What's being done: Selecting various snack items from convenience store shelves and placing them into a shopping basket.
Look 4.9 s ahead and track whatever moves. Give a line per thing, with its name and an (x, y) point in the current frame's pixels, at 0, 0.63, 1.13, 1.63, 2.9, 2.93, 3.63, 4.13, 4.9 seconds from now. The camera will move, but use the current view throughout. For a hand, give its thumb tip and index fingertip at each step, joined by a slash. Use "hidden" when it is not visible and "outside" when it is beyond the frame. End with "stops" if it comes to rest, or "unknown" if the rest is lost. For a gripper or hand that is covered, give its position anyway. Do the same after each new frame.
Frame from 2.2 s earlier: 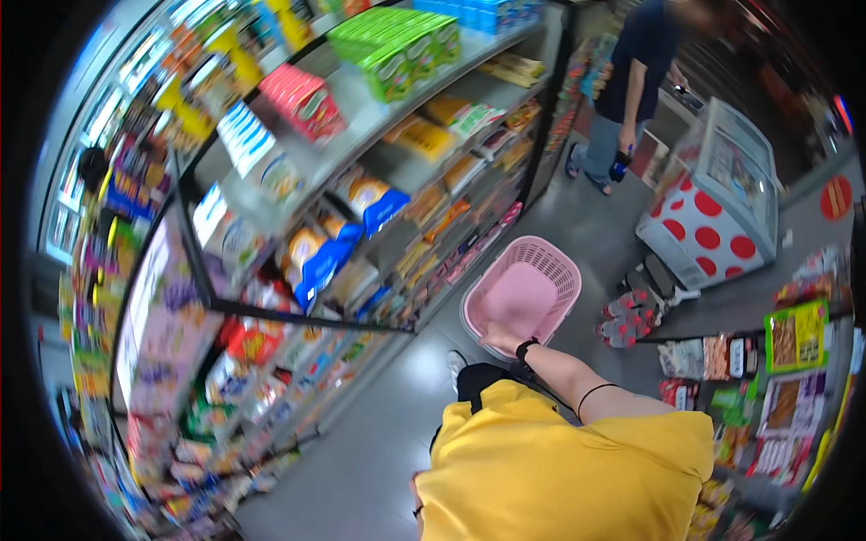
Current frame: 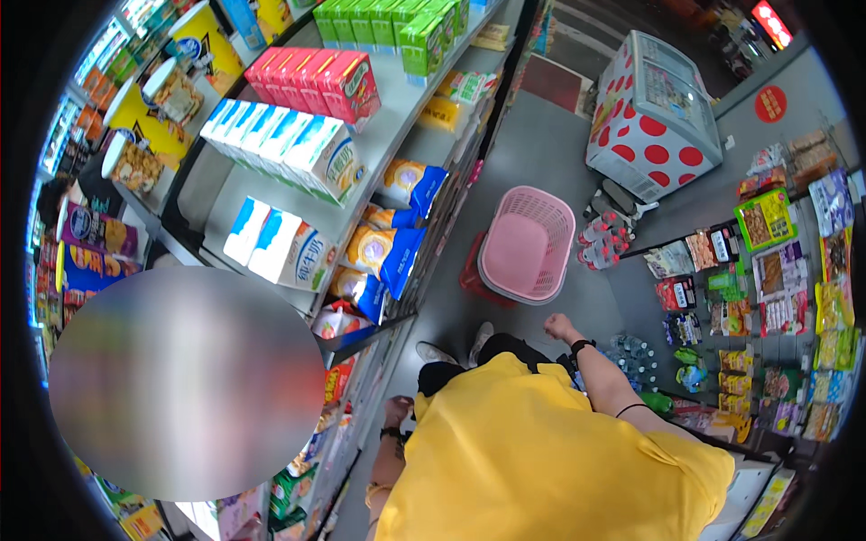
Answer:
pink shopping basket nested in a gray one: (528, 246) (517, 247) (515, 240) (503, 241) (529, 230) (536, 226) (609, 216) (608, 233) (521, 259)
red plastic stool: (476, 272) (476, 272) (476, 272) (476, 272) (476, 272) (476, 272) (476, 272) (505, 267) (490, 347)
left hand: (409, 405)/(410, 403) (489, 383)/(478, 385) (531, 385)/(527, 385) (549, 369)/(546, 370) (529, 325)/(528, 325) (529, 321)/(527, 321) (534, 268)/(518, 262) (528, 260)/(517, 265) (540, 338)/(524, 345)
right hand: (544, 326)/(545, 329) (547, 244)/(547, 243) (551, 227)/(548, 225) (543, 201)/(534, 181) (572, 195)/(568, 195) (581, 195)/(576, 194) (660, 226)/(655, 219) (659, 225)/(651, 217) (570, 197)/(547, 200)

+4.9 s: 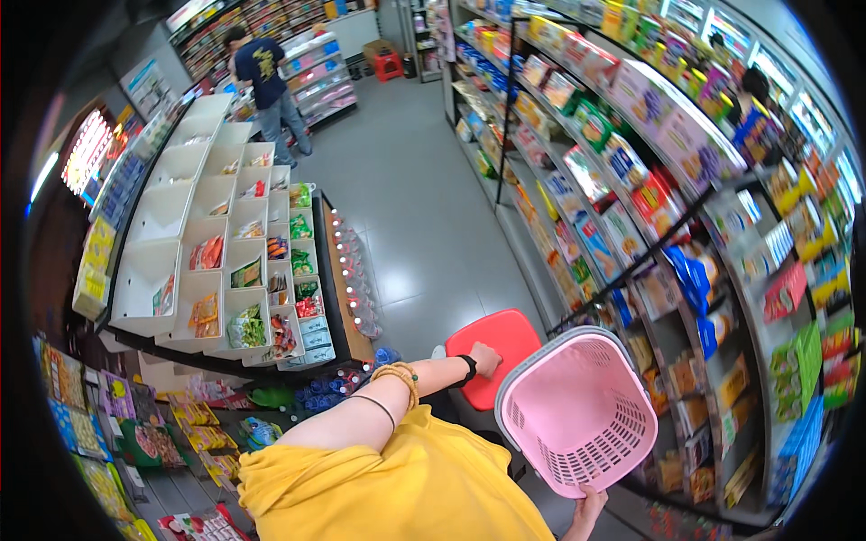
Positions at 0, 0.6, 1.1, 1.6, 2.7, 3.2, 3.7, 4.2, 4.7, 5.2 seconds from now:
pink shopping basket nested in a gray one: (578, 411) (494, 282) (475, 212) (485, 174) (470, 193) (475, 189) (482, 181) stops
red plastic stool: (492, 354) (418, 302) (382, 264) (406, 215) (473, 252) (475, 242) (467, 242) (460, 242) stops
left hand: (489, 379)/(495, 365) (418, 298)/(417, 294) (380, 249)/(379, 244) (406, 196)/(405, 191) (467, 223)/(471, 217) (452, 206)/(457, 206) (362, 214)/(359, 218) (419, 177)/(419, 179) (393, 192)/(400, 191) (407, 186)/(407, 187)
right hand: (583, 488)/(595, 470) (557, 348)/(558, 335) (529, 267)/(528, 261) (521, 236)/(522, 233) (446, 261)/(456, 266) (460, 256)/(469, 260) (476, 233)/(482, 238) (488, 224)/(498, 231) (478, 240)/(480, 242) (487, 248)/(491, 250)

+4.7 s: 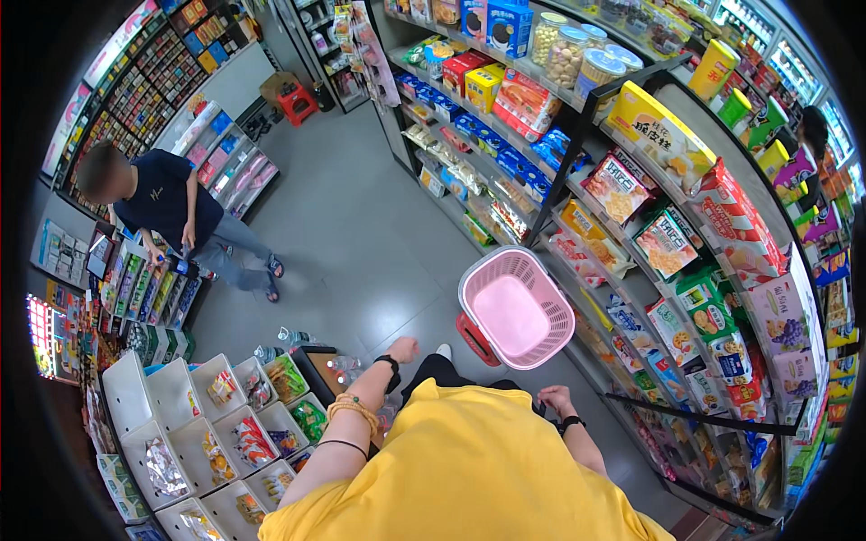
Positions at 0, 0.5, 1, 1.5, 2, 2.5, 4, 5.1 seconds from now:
left hand: (409, 359)/(415, 353) (422, 344)/(421, 343) (437, 266)/(437, 264) (444, 248)/(440, 247) (445, 235)/(440, 234) (422, 227)/(419, 226) (379, 195)/(380, 195) (361, 205)/(356, 206)
right hand: (539, 393)/(541, 393) (548, 391)/(553, 393) (520, 385)/(520, 384) (500, 297)/(497, 300) (461, 193)/(467, 192) (195, 253)/(224, 178) (210, 92)/(223, 78) (411, 313)/(408, 315)

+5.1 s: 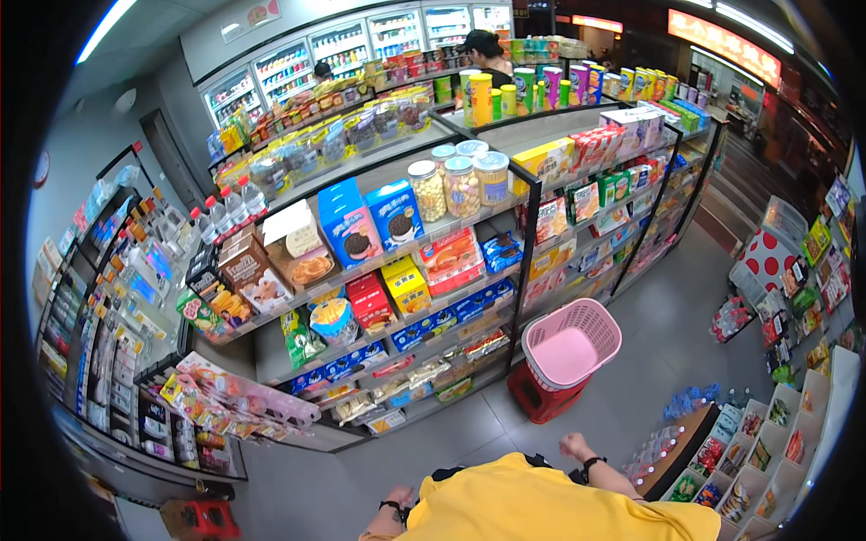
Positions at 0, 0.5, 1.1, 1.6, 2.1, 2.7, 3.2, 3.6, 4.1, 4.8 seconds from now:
pink shopping basket nested in a gray one: (571, 344) (571, 344) (571, 344) (571, 344) (571, 344) (570, 356) (564, 363) (540, 383) (534, 383) (530, 379)
left hand: (413, 493)/(412, 498) (419, 497)/(420, 501) (419, 495)/(421, 497) (430, 452)/(427, 458) (379, 510)/(377, 507) (377, 462)/(373, 467) (377, 468)/(372, 473) (368, 468)/(364, 471) (388, 461)/(385, 466) (422, 463)/(425, 464)
right hand: (562, 442)/(562, 445) (560, 447)/(560, 448) (570, 445)/(571, 446) (563, 414)/(561, 417) (547, 418)/(538, 414) (538, 412)/(533, 410) (530, 417)/(526, 416) (510, 428)/(507, 427) (544, 443)/(533, 440) (545, 426)/(551, 422)

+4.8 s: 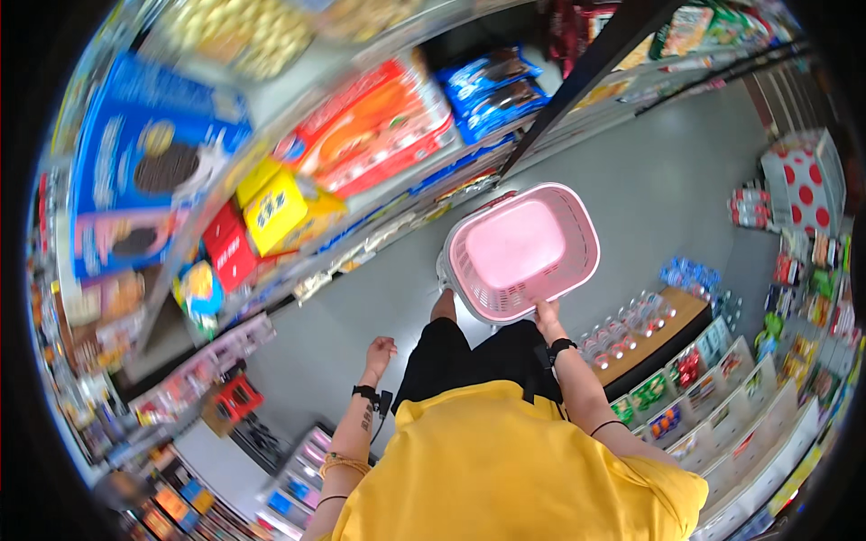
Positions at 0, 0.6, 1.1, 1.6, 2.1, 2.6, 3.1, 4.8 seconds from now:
pink shopping basket nested in a gray one: (521, 253) (520, 264) (513, 268) stops
left hand: (390, 344)/(394, 343) (415, 384)/(417, 385) (435, 403)/(435, 401) (403, 402)/(404, 400) (371, 395)/(372, 390) (258, 461)/(263, 454) unknown
right hand: (533, 297)/(541, 288) (552, 277)/(551, 273) (554, 282)/(557, 281) (555, 324)/(553, 327) (520, 373)/(522, 373) (506, 349)/(509, 348) (507, 340)/(509, 340) (296, 455)/(297, 458)

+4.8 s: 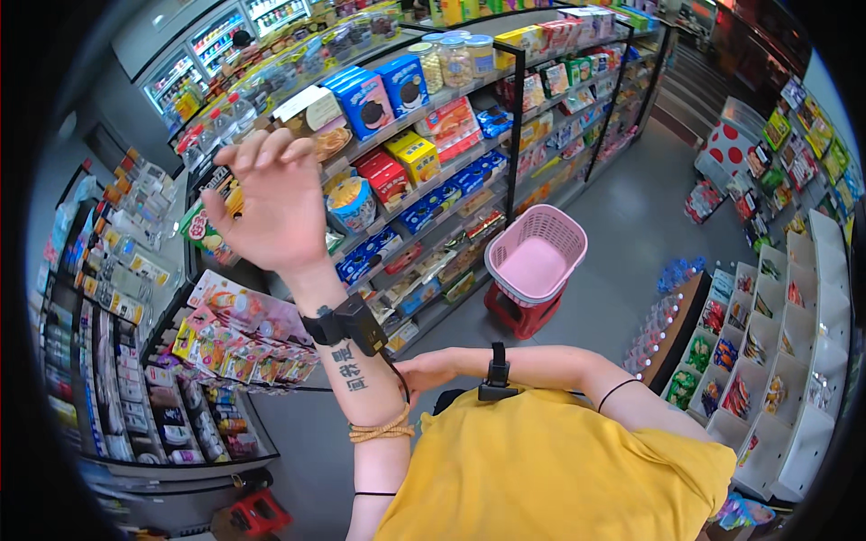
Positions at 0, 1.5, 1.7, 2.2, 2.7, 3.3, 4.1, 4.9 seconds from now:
left hand: (208, 198)/(221, 165) (146, 440)/(156, 430) (109, 268)/(122, 199) (478, 109)/(466, 96) (485, 183)/(481, 181) (433, 205)/(427, 204) (406, 158)/(397, 155) (316, 289)/(294, 267)
right hand: (387, 365)/(379, 398) (415, 359)/(416, 396) (418, 373)/(411, 392) (464, 420)/(401, 393) (479, 415)/(398, 380) (438, 439)/(362, 376) (430, 416)/(381, 390) (436, 417)/(404, 408)

